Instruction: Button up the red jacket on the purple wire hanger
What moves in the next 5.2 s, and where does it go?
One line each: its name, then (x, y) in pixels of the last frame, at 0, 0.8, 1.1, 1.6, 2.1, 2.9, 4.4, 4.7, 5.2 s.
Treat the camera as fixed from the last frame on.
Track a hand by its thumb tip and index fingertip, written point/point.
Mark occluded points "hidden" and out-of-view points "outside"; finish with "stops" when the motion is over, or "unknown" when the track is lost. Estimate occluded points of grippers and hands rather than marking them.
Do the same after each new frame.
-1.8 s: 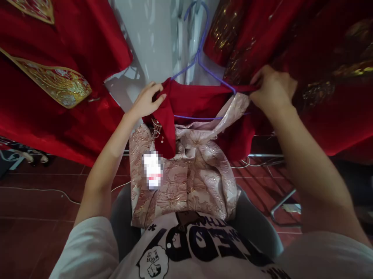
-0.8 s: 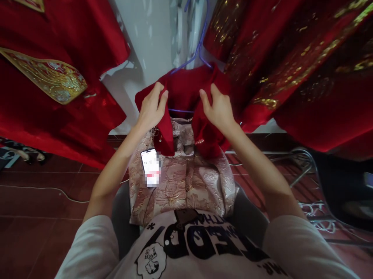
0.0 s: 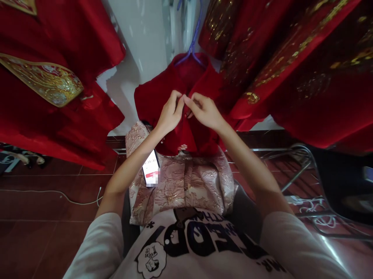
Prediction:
left hand: (184, 96)/(184, 100) (177, 115)/(179, 115) (182, 115)/(179, 116) (182, 115)/(181, 118) (178, 115)/(187, 116) (163, 129)/(164, 125) stops
right hand: (185, 100)/(189, 109) (185, 110)/(186, 105) (185, 111)/(184, 104) (184, 113)/(183, 104) (191, 130)/(184, 103) (195, 143)/(194, 132) (170, 124)/(174, 125) (170, 124)/(174, 125) (167, 122)/(171, 124)

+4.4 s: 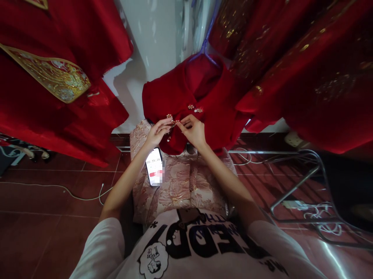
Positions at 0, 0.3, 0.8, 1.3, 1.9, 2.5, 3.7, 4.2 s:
left hand: (170, 129)/(171, 120) (170, 129)/(172, 121) (169, 126)/(171, 122) (170, 126)/(170, 120) (170, 123)/(170, 120) (168, 145)/(169, 142) (174, 145)/(172, 143) (170, 144)/(172, 143)
right hand: (177, 123)/(181, 124) (177, 122)/(181, 125) (175, 121)/(178, 123) (174, 121)/(179, 123) (174, 120)/(178, 123) (189, 141)/(187, 141) (179, 148)/(173, 144) (178, 150)/(173, 144)

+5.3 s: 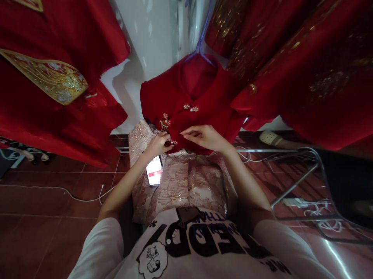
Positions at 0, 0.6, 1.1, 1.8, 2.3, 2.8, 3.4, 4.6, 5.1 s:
red jacket with pearl buttons: (189, 109) (189, 109) (190, 109) (189, 109) (190, 108) (197, 106) (191, 97) (195, 97) (178, 119)
pink brocade dress: (185, 178) (185, 178) (185, 178) (185, 178) (185, 178) (185, 178) (185, 178) (188, 168) (188, 167)
left hand: (171, 146)/(172, 142) (174, 142)/(172, 143) (174, 134)/(170, 129) (168, 123)/(166, 122) (183, 115)/(186, 114) (193, 107)/(195, 103) (174, 113)/(172, 118) (140, 87)/(142, 97) (149, 84)/(149, 94)
right hand: (185, 137)/(179, 136) (184, 138)/(179, 136) (185, 136)/(180, 135) (185, 136)/(179, 135) (185, 139)/(180, 140) (187, 139)/(182, 138) (180, 92)/(193, 86) (241, 88)/(245, 97) (244, 86)/(241, 86)

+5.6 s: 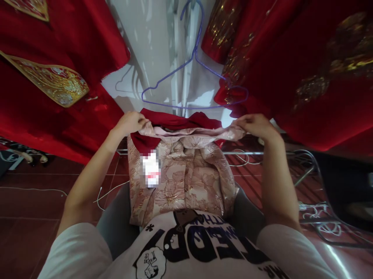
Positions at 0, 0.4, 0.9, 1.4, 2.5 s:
left hand: (146, 119)/(146, 123) (183, 119)/(180, 123) (182, 122)/(179, 126) (180, 111)/(181, 116) (128, 102)/(131, 109)
right hand: (235, 121)/(233, 123) (251, 102)/(249, 102) (261, 103)/(261, 104) (234, 82)/(227, 84) (232, 81)/(230, 84)

